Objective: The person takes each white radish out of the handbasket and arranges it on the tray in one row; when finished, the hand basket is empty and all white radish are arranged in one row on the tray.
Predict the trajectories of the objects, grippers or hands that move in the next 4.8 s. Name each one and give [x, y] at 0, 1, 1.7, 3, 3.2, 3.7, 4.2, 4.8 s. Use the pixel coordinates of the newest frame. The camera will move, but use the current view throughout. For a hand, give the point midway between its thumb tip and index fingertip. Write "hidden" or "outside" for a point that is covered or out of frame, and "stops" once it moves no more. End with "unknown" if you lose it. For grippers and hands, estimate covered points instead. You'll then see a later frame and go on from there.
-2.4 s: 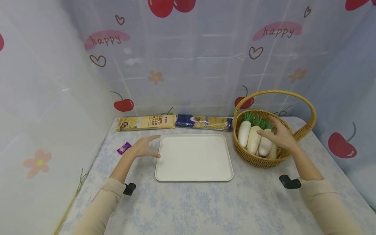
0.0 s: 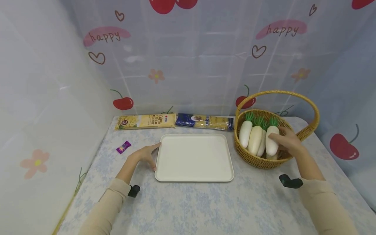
white radish with green leaves: [272, 140] [266, 144] [251, 152] [213, 146] [208, 145] [196, 145] [183, 147] [176, 154]
right hand: [276, 129] [269, 133] [255, 139] [216, 133] [211, 133] [198, 133] [185, 137] [178, 145]

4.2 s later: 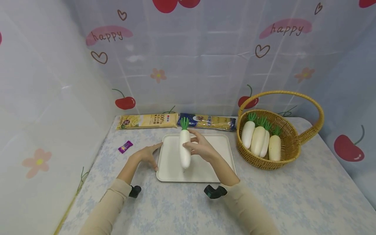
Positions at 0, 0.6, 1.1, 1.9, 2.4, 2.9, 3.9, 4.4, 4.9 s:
white radish with green leaves: [185, 148] [178, 154] [177, 157] [173, 160] [171, 161] [171, 163] [177, 163] stops
right hand: [187, 137] [180, 145] [180, 147] [176, 150] [175, 149] [170, 154] [188, 144] [237, 127] [259, 127]

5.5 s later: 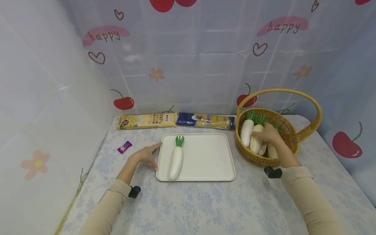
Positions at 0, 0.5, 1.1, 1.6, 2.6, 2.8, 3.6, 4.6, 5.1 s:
cream-white radish with green leaves: [256, 138] [257, 138] [258, 136] [259, 136] [244, 144] [235, 145] [207, 152] [189, 157] [186, 158]
right hand: [261, 127] [263, 127] [264, 126] [264, 124] [249, 130] [240, 131] [208, 140] [192, 145] [190, 147]

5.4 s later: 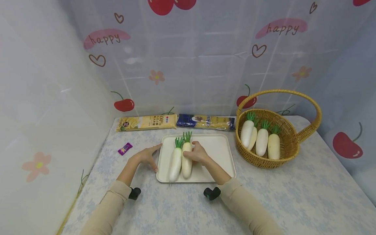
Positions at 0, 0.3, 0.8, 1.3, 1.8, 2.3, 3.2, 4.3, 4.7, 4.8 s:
right hand: [190, 148] [190, 149] [188, 149] [191, 148] [206, 139] [235, 126] [248, 125] [250, 126] [254, 126] [255, 126]

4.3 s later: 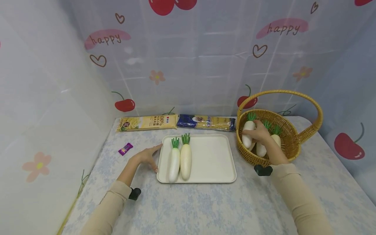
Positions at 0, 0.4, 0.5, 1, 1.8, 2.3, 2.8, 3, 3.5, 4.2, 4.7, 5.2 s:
white radish with green leaves: [248, 134] [251, 135] [252, 135] [257, 134] [257, 139] [251, 143] [242, 145] [239, 146] [230, 146] [220, 147] [215, 148] [210, 151]
right hand: [250, 126] [255, 126] [256, 126] [261, 125] [260, 128] [254, 133] [245, 135] [242, 135] [233, 136] [222, 137] [217, 139] [213, 142]

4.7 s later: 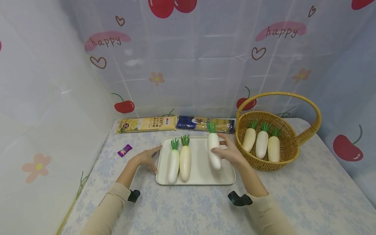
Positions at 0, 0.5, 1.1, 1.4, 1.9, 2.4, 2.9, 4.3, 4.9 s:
white radish with green leaves: [214, 150] [210, 153] [206, 154] [204, 155] [202, 156] [201, 157] [200, 157] stops
right hand: [216, 141] [212, 144] [208, 145] [206, 146] [204, 148] [204, 149] [202, 151] [203, 153] [210, 150]

